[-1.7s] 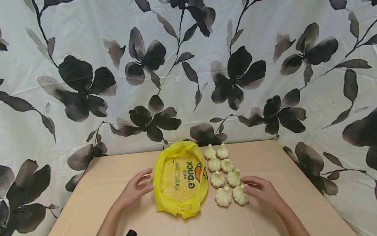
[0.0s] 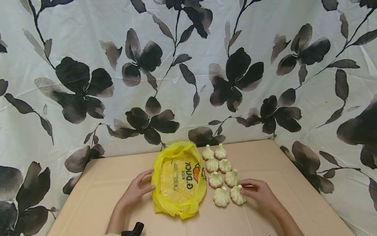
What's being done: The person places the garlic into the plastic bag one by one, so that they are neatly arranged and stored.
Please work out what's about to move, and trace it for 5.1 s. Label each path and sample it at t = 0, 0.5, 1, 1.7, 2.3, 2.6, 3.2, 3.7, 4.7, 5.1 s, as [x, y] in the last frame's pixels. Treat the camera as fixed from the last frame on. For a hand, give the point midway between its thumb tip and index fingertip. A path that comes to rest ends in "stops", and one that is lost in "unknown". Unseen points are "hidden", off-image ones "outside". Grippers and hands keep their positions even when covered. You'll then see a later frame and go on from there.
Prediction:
white garlic bulb: [238, 195] [238, 195] [238, 195] [239, 195] [239, 188] [233, 184] [227, 183] [214, 189] [201, 182] [197, 181]
left hand: [152, 179] [154, 179] [154, 179] [155, 180] [155, 181] [155, 181] [153, 182] [148, 187] [152, 183] [153, 182]
right hand: [240, 189] [238, 188] [238, 188] [239, 188] [241, 181] [235, 177] [228, 175] [216, 180] [201, 174] [197, 173]

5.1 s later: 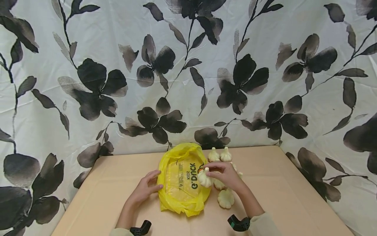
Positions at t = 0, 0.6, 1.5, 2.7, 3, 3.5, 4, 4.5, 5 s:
white garlic bulb: [204, 178] [200, 180] [190, 189] [185, 194] [184, 195] [182, 197] [185, 195] [186, 196] [185, 200]
left hand: [160, 179] [160, 179] [158, 182] [158, 182] [158, 182] [158, 183] [159, 182] [159, 184] [157, 186]
right hand: [204, 171] [198, 173] [188, 181] [182, 187] [181, 189] [180, 191] [182, 188] stops

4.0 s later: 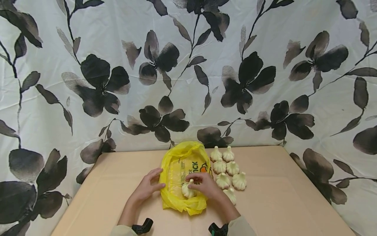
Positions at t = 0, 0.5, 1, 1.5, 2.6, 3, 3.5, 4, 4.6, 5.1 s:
right hand: [186, 184] [188, 183] [188, 184] [189, 184] [197, 182] [199, 182] [202, 182] [205, 184] [209, 183] [211, 182]

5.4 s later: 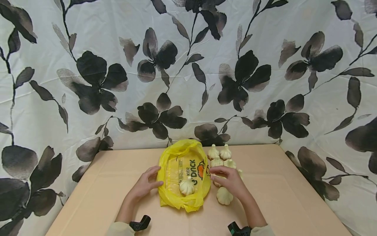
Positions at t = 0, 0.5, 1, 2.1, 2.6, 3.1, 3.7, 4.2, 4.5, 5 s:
white garlic bulb: [224, 195] [224, 195] [224, 195] [224, 195] [224, 195] [224, 195] [224, 192] [224, 195] [223, 194] [217, 202]
right hand: [209, 175] [214, 171] [217, 173] [222, 183] [224, 186] [226, 188] [226, 186] [226, 188] [225, 187] [223, 192]

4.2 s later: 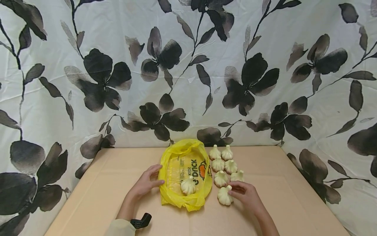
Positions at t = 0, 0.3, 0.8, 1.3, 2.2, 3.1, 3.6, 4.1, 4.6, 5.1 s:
white garlic bulb: [225, 195] [224, 195] [221, 201] [219, 199] [212, 194] [207, 193] [203, 192] [198, 193] [197, 189] [193, 185]
right hand: [227, 190] [227, 190] [224, 194] [222, 192] [215, 188] [210, 186] [205, 185] [200, 186] [198, 183] [193, 180]

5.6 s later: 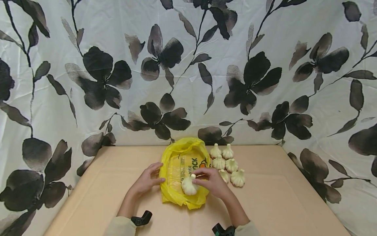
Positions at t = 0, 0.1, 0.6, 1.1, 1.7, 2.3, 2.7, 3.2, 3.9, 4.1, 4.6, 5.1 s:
white garlic bulb: [190, 186] [189, 186] [186, 187] [179, 190] [176, 189] [172, 187] [170, 186] [171, 184] [169, 187] stops
right hand: [191, 180] [190, 179] [186, 180] [180, 183] [176, 182] [173, 180] [170, 179] [171, 178] [167, 181] stops

